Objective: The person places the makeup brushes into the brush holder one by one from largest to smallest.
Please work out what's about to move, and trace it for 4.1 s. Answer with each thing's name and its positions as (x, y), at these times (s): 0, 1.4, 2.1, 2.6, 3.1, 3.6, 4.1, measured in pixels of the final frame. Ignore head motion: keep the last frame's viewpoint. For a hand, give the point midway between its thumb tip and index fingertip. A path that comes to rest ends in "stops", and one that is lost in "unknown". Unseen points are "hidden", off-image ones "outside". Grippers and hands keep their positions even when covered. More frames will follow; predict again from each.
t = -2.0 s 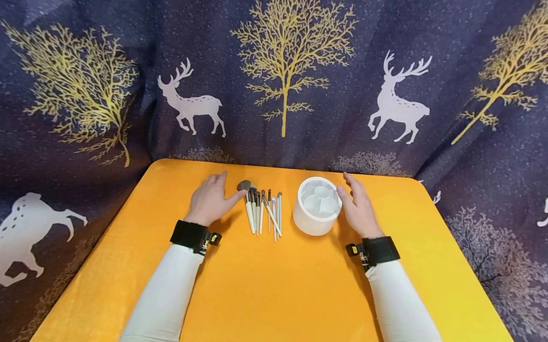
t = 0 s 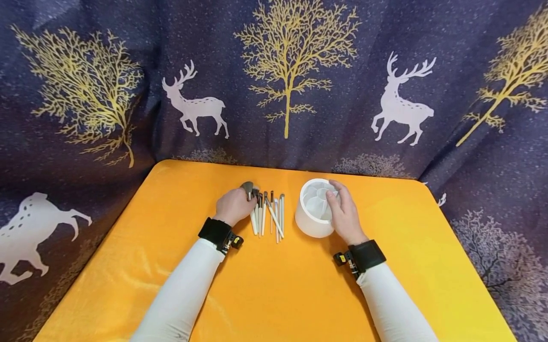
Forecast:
large fluffy powder brush with white handle: (252, 209) (247, 210) (244, 204) (248, 198) (251, 193) (255, 190) (262, 184)
left hand: (249, 205) (248, 208) (246, 202) (249, 191) (251, 186) (253, 183) (260, 180)

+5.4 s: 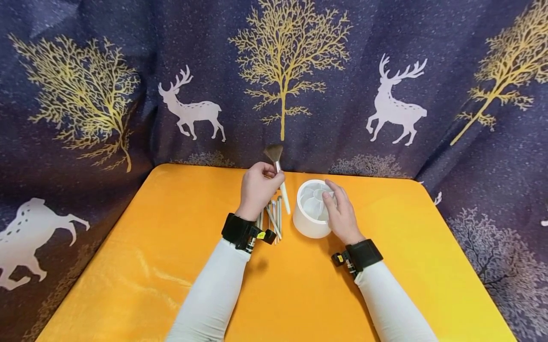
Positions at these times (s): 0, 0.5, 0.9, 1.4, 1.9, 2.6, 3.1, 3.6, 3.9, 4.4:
large fluffy powder brush with white handle: (281, 180) (281, 178) (280, 177) (281, 174) (285, 171) (296, 175) (299, 178) (305, 187) stops
left hand: (277, 173) (278, 172) (276, 171) (278, 169) (282, 166) (294, 172) (300, 176) (289, 167) (276, 165) (261, 168)

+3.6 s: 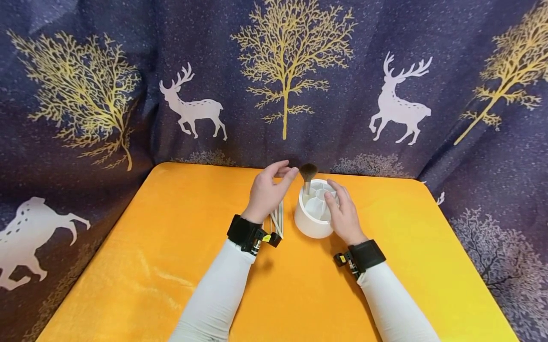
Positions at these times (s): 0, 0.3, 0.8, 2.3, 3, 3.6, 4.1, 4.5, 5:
left hand: (291, 166) (278, 165) (263, 167) (252, 200) (254, 204) (254, 205) (255, 202) stops

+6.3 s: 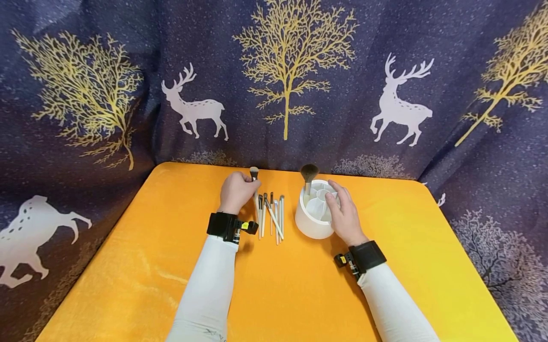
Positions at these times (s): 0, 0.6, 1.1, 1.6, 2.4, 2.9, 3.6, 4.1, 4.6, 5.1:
medium round-headed brush with white handle: (256, 193) (261, 186) (265, 181) (272, 177) (281, 176) (287, 177) (294, 176) (299, 178) (301, 181) (305, 197)
left hand: (254, 187) (259, 177) (261, 171) (267, 168) (275, 167) (282, 168) (287, 168) (293, 172) (297, 174) (298, 169)

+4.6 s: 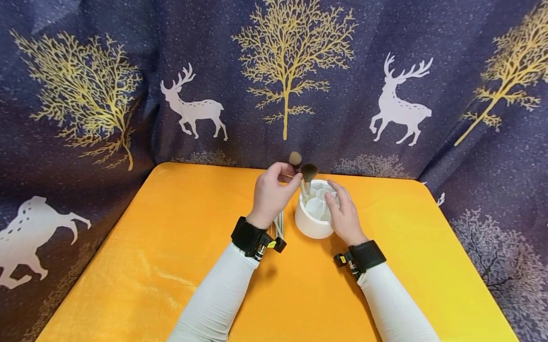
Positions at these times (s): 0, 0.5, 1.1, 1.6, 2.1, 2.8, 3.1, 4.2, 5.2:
medium round-headed brush with white handle: (301, 181) (304, 193) stops
left hand: (296, 174) (297, 169) (281, 163) (267, 163) (262, 171) (259, 183) (259, 194) (256, 205) (260, 204)

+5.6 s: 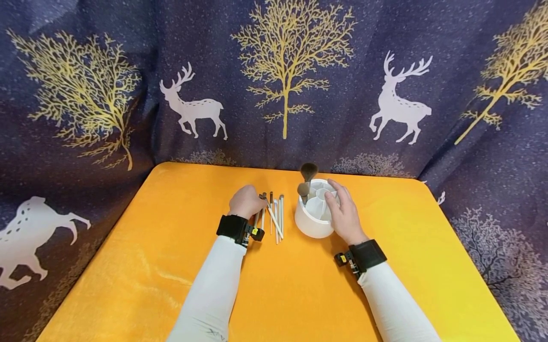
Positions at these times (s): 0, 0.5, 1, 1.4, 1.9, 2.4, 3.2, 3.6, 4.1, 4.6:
small flat brush with white handle: (258, 214) (257, 214) (257, 213) (256, 212) (256, 210) (256, 206) (256, 201) (257, 197) (260, 190) (264, 188)
left hand: (260, 204) (259, 204) (259, 203) (259, 203) (259, 202) (257, 196) (256, 191) (256, 188) (257, 175) (260, 173)
right hand: (328, 187) (330, 186) (340, 186) (334, 185) (327, 188) stops

